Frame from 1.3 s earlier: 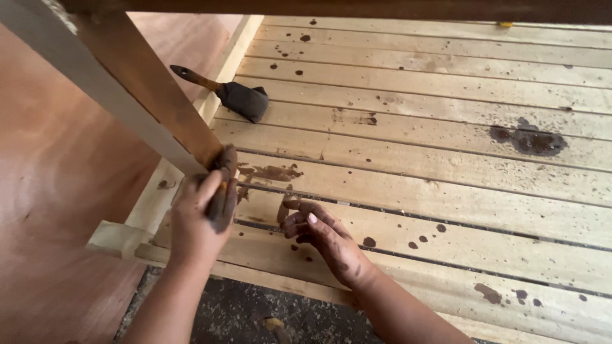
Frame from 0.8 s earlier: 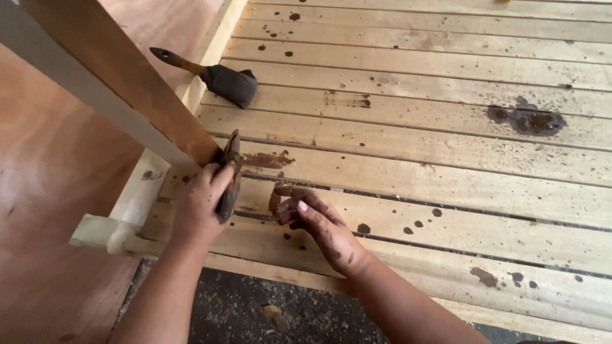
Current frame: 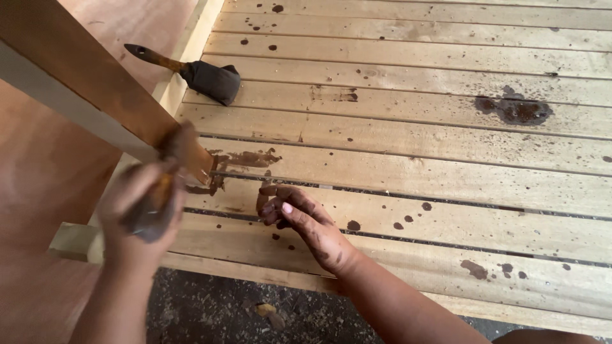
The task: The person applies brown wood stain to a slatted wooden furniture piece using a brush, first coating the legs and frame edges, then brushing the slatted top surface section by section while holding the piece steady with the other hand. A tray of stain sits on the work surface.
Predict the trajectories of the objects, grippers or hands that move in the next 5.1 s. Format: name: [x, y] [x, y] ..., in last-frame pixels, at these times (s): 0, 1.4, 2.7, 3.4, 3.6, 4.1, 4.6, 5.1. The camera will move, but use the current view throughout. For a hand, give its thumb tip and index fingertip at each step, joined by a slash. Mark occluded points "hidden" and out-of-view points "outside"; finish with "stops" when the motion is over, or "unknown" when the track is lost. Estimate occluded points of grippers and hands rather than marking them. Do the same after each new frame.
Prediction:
cloth-wrapped stain brush with orange and black handle: [164, 182] [196, 193] outside outside [50, 109] outside [82, 191] outside
left hand: [181, 179]/[175, 175] [205, 204]/[201, 192] outside unknown
right hand: [285, 205]/[265, 192] [294, 204]/[275, 192] [306, 185]/[290, 173] [300, 189]/[286, 175] [300, 192]/[286, 177] [301, 197]/[286, 181] [293, 188]/[282, 174] [304, 182]/[290, 167]

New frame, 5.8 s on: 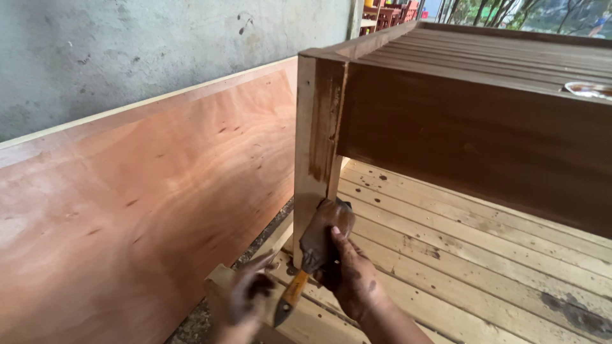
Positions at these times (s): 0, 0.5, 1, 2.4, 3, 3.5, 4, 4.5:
cloth-wrapped stain brush with orange and black handle: [312, 259] [289, 232] [301, 192] [289, 114] [305, 176] [308, 169] [288, 153] [283, 240]
left hand: [267, 280]/[269, 251] [282, 259]/[283, 228] [299, 215]/[297, 178] [286, 158]/[287, 119] [301, 197]/[303, 150] [305, 201]/[304, 162] [287, 177]/[286, 155] [285, 255]/[283, 226]
right hand: [337, 232]/[323, 235] [323, 241]/[322, 225] [370, 248]/[367, 238] [366, 250]/[358, 240] [363, 251]/[356, 245] [357, 255]/[350, 247] [364, 256]/[355, 246] [373, 261]/[359, 251]

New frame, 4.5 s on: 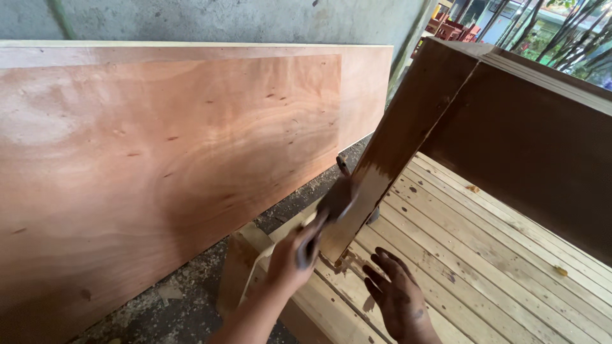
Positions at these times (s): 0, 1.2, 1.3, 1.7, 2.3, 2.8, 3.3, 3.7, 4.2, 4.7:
cloth-wrapped stain brush with orange and black handle: [324, 218] [322, 246] [329, 229] [346, 213] [358, 193] [357, 191] [397, 120] [328, 257] [314, 291] [300, 280]
left hand: [321, 232]/[329, 204] [324, 238]/[329, 244] [333, 224]/[336, 229] [338, 217]/[347, 220] [344, 205]/[354, 208] [345, 202]/[347, 208] [384, 134]/[387, 147] [327, 258]/[334, 265] [326, 316]/[307, 277] [306, 291]/[300, 275]
right hand: [400, 265]/[383, 251] [389, 278]/[378, 267] [389, 278]/[377, 265] [384, 277]/[371, 267] [374, 282]/[361, 270] [374, 280]/[362, 268] [383, 276]/[368, 267] [357, 290]/[354, 269] [333, 287]/[318, 288] [323, 283]/[301, 282]

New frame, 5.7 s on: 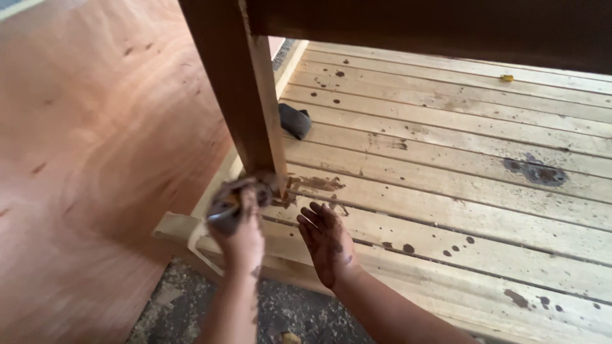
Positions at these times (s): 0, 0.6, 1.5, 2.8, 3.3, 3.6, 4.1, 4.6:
cloth-wrapped stain brush with orange and black handle: [244, 196] [258, 205] [256, 198] [187, 148] [225, 207] [230, 173] [213, 182] [233, 191]
left hand: [253, 191]/[256, 187] [256, 184]/[261, 187] [271, 197]/[266, 192] [205, 140]/[199, 139] [234, 204]/[234, 201] [245, 165]/[239, 162] [217, 182]/[215, 181] [240, 179]/[242, 176]

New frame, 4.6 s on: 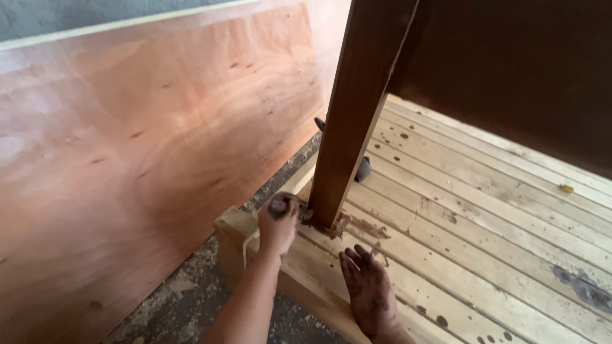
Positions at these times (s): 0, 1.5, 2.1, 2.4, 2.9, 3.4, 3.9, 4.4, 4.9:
cloth-wrapped stain brush with orange and black handle: [289, 207] [272, 219] [294, 142] [325, 96] [309, 229] [312, 210] [326, 155] [299, 237] [260, 207]
left hand: [299, 199]/[300, 197] [277, 207]/[281, 206] [295, 129]/[292, 130] [313, 107]/[315, 99] [308, 229]/[314, 228] [314, 200]/[307, 197] [314, 166]/[315, 151] [302, 229]/[303, 228] [258, 195]/[266, 196]
right hand: [376, 259]/[357, 249] [375, 260]/[356, 250] [369, 257]/[352, 248] [369, 259]/[352, 248] [374, 259]/[354, 248] [364, 255]/[385, 230] [361, 255]/[386, 233] [361, 255]/[384, 233] [365, 245]/[379, 227]

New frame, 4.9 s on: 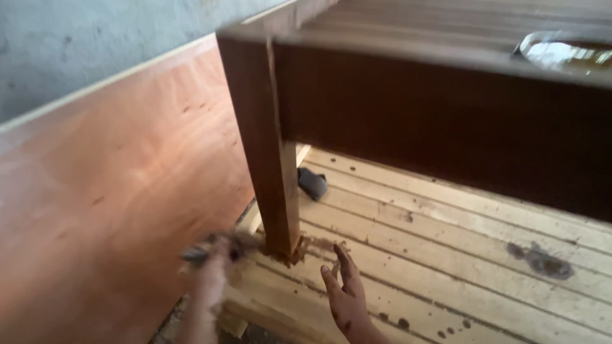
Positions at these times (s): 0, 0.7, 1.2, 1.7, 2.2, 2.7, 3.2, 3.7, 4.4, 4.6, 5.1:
cloth-wrapped stain brush with orange and black handle: [222, 248] [212, 149] [113, 91] [136, 25] [189, 53] [194, 74] [177, 30] [196, 31] [163, 17] [157, 6] [190, 61]
left hand: [218, 238]/[227, 236] [214, 129]/[221, 132] [112, 71]/[118, 65] [145, 8]/[158, 13] [207, 53]/[204, 51] [202, 68]/[210, 67] [194, 30]/[198, 39] [206, 27]/[215, 33] [171, 20]/[188, 21] [169, 13]/[184, 13] [199, 62]/[208, 63]
right hand: [323, 266]/[336, 244] [320, 206]/[329, 192] [313, 120]/[319, 123] [379, 74]/[390, 88] [378, 15]/[374, 29] [350, 33]/[363, 45] [336, 48]/[354, 55] [340, 44]/[357, 54] [380, 61]/[396, 70] [394, 64]/[410, 72] [398, 59]/[414, 71]

